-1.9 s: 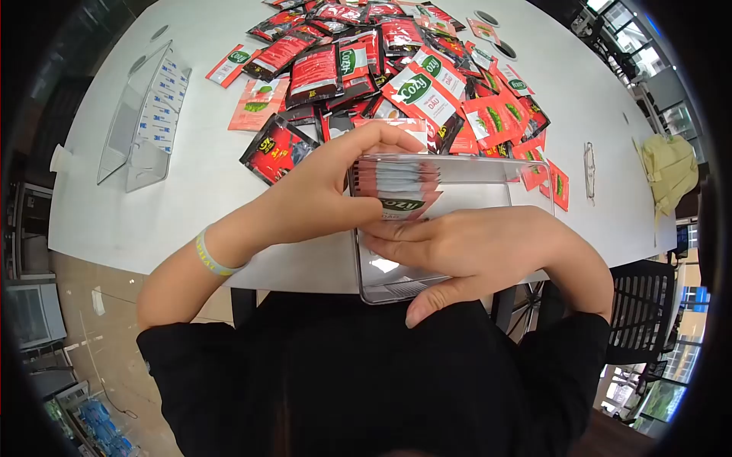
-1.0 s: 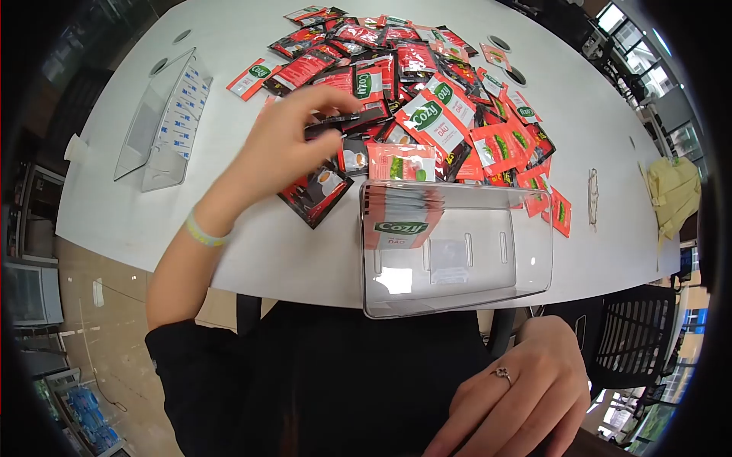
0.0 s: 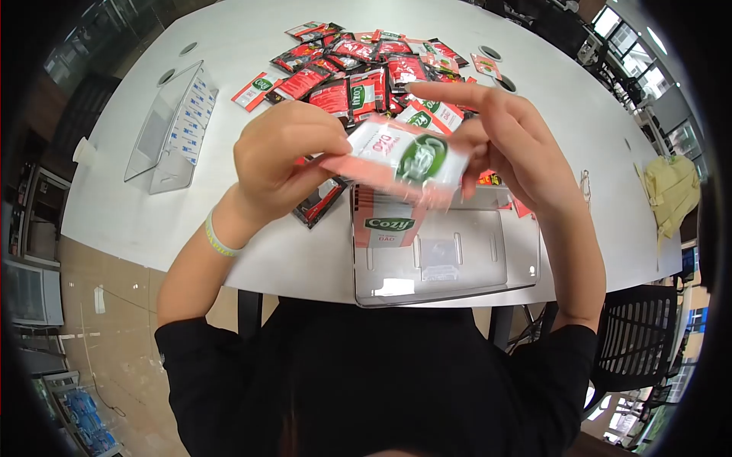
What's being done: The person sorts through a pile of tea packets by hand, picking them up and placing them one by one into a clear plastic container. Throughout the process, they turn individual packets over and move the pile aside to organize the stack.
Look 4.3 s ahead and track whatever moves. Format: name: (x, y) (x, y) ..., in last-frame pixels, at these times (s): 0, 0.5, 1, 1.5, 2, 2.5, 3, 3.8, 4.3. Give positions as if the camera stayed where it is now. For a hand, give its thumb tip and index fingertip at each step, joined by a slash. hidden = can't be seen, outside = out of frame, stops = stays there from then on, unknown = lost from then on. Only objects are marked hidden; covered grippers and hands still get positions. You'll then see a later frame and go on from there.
pink Cozy peach tea packet: (398, 160) (401, 218) (399, 157) (404, 234) (385, 231) (387, 234) (395, 262) (384, 239) (384, 238)
left hand: (345, 154)/(340, 142) (367, 186)/(365, 174) (357, 174)/(352, 170) (328, 119)/(319, 108) (336, 129)/(322, 109) (339, 125)/(322, 102) (337, 125)/(325, 106) (338, 128)/(328, 114) (342, 133)/(326, 109)
right hand: (473, 92)/(414, 106) (443, 196)/(405, 122) (422, 260)/(391, 153) (437, 243)/(429, 227) (417, 219)/(415, 208) (420, 223)/(425, 198) (428, 283)/(416, 270) (405, 269)/(399, 256) (404, 270)/(365, 245)

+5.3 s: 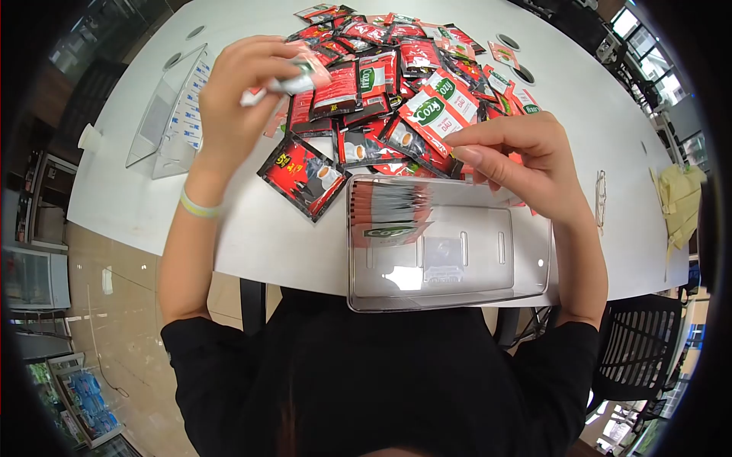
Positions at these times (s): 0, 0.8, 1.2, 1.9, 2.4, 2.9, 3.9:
clear plastic container: (451, 243) (451, 243) (451, 243) (451, 243) (445, 245) (443, 245) (464, 235)
stack of pink Cozy tea packets: (390, 214) (390, 214) (390, 214) (390, 214) (384, 216) (384, 210) (402, 195)
pink Cozy peach tea packet: (288, 78) (387, 163) (432, 194) (389, 253) (381, 246) (383, 230) hidden
left hand: (279, 90)/(294, 70) (370, 177)/(397, 233) (376, 198)/(379, 61) (303, 194)/(335, 124) (384, 262)/(420, 145) (384, 250)/(428, 130) (379, 216)/(434, 143)
right hand: (461, 155)/(449, 143) (454, 218)/(443, 96) (497, 215)/(482, 118) (429, 268)/(433, 243) (429, 254)/(433, 253) (416, 249)/(423, 251) (523, 96)/(530, 103)

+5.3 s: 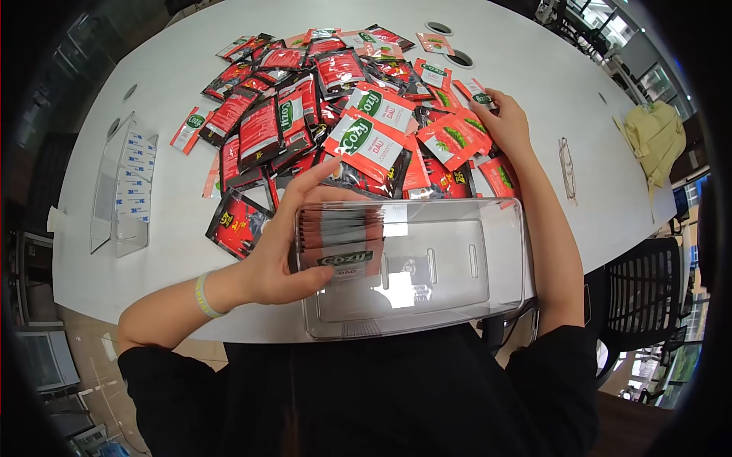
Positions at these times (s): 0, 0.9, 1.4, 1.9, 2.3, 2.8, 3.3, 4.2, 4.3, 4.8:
clear plastic container: (414, 267) (409, 259) (412, 259) (410, 262) (405, 261) (402, 254) (390, 259) stops
stack of pink Cozy tea packets: (341, 243) (344, 240) (346, 240) (346, 241) (346, 241) (346, 236) (317, 237) stops
pink Cozy peach tea packet: (435, 43) (422, 39) (387, 35) (396, 18) (410, 10) (382, 12) (385, 78) stops
pink Cozy peach tea packet: hidden hidden hidden hidden (399, 43) (387, 43) (440, 123) stops
pile of red, black and pink packets: (337, 120) (337, 120) (337, 120) (337, 120) (337, 120) (337, 120) (337, 120) (342, 127) (342, 126) (316, 128)
left hand: (329, 270)/(333, 160) (331, 275)/(341, 159) (331, 274)/(343, 159) (331, 277)/(341, 160) (331, 277)/(341, 160) (329, 273)/(341, 161) (317, 220)/(299, 118) (283, 72)/(280, 69) (280, 75)/(278, 65) (264, 175)/(275, 139)
right hand: (472, 104)/(486, 92) (416, 42)/(425, 33) (382, 54)/(384, 51) (387, 39)/(390, 34) (411, 32)/(409, 30) (385, 32)/(387, 26) (416, 49)/(425, 29) (391, 71)/(377, 59) (397, 77)/(378, 60) (379, 77)/(376, 65)

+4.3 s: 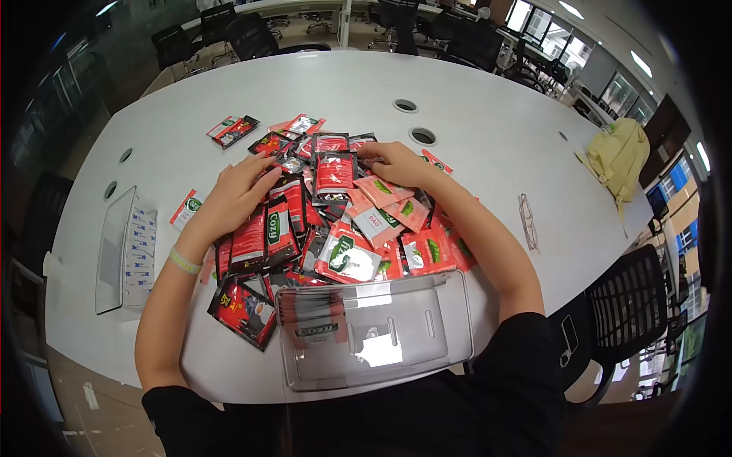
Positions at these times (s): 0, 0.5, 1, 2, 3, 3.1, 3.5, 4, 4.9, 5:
clear plastic container: (375, 330) (375, 330) (375, 330) (371, 350) (375, 333) (374, 335) (371, 338) (375, 339) (363, 338) (362, 341)
pink Cozy peach tea packet: hidden (357, 153) (385, 140) (373, 298) (311, 334) (310, 340) (311, 342) hidden hidden hidden
pink Cozy peach tea packet: hidden hidden hidden hidden (404, 265) (404, 265) (404, 265) (401, 242) (306, 359) (300, 355)
left hand: (273, 175)/(269, 161) (270, 271)/(274, 238) (255, 268)/(269, 237) (310, 371)/(303, 267) (300, 349)/(332, 270) (300, 354)/(330, 278) (299, 344)/(325, 283) (304, 349)/(316, 274) (301, 355)/(300, 266) (299, 352)/(296, 263)
right hand: (371, 167)/(354, 151) (356, 169)/(352, 156) (400, 149)/(398, 144) (416, 318)/(412, 319) (346, 343)/(346, 341) (351, 345)/(357, 344) (423, 262)/(431, 222) (417, 238)/(418, 217) (329, 346)/(337, 345) (327, 349)/(336, 350)

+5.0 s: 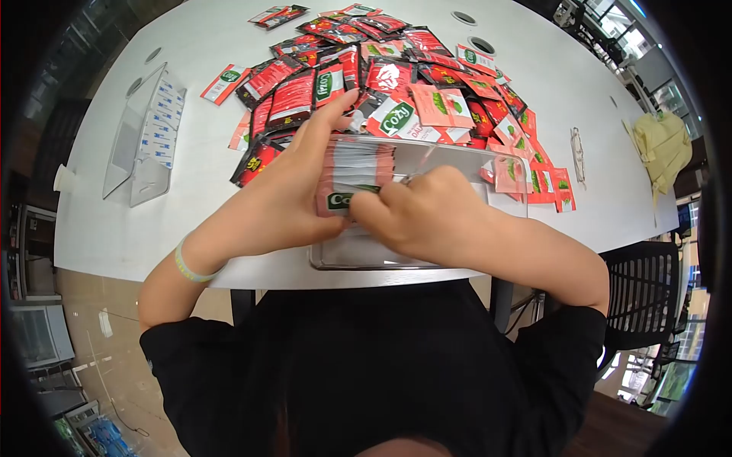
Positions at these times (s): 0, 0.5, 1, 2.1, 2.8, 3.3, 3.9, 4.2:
pink Cozy peach tea packet: (441, 106) (441, 106) (441, 106) (380, 215) (362, 214) hidden hidden hidden
pink Cozy peach tea packet: hidden hidden hidden hidden (520, 133) (520, 133) (445, 174) (382, 214)
left hand: (341, 212)/(360, 92) (322, 214)/(366, 117) (327, 210)/(366, 119) (359, 211)/(375, 114) (343, 205)/(369, 114) (350, 212)/(373, 119) (345, 206)/(367, 118) (348, 207)/(366, 120)
right hand: (376, 212)/(389, 211) (368, 208)/(386, 209) (485, 111)/(457, 81) (408, 208)/(419, 201) (527, 126)/(534, 117) (528, 146)/(544, 139) (512, 211)/(453, 163) (419, 233)/(379, 220)

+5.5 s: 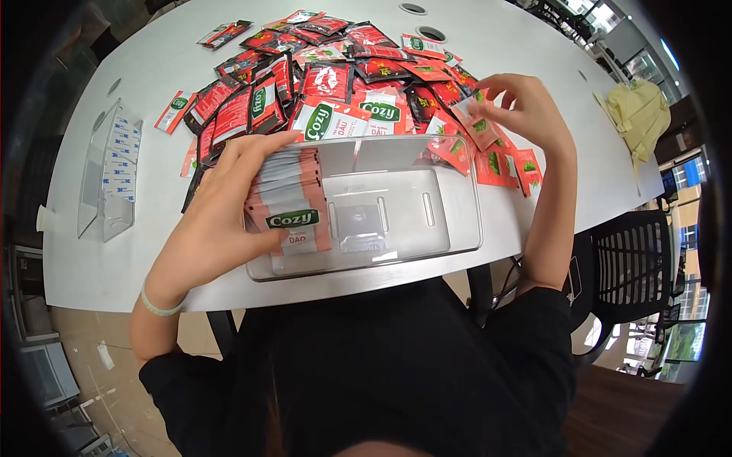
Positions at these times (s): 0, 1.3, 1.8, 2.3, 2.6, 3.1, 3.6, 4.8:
clear plastic container: (366, 207) (339, 206) (336, 208) (337, 207) (335, 205) (344, 205) (337, 205) (334, 228)
stack of pink Cozy tea packets: (288, 201) (282, 198) (274, 191) (271, 182) (271, 180) (280, 207) stops
pink Cozy peach tea packet: (477, 120) (290, 244) (266, 229) (270, 233) stops
pink Cozy peach tea packet: (320, 53) (320, 53) (320, 53) (320, 53) (320, 53) (317, 53) (312, 59) (350, 202)
left hand: (274, 232)/(296, 136) (275, 237)/(284, 132) (277, 229)/(285, 137) (263, 219)/(273, 139) (260, 224)/(274, 143) (273, 243)/(281, 137) (273, 243)/(282, 139) (265, 242)/(283, 145)
right hand: (474, 107)/(483, 87) (315, 227)/(303, 212) (287, 219)/(281, 215) (284, 217)/(242, 225) (275, 233)/(251, 233) (314, 57)/(324, 33) (305, 72)/(315, 54) (389, 199)/(301, 169)

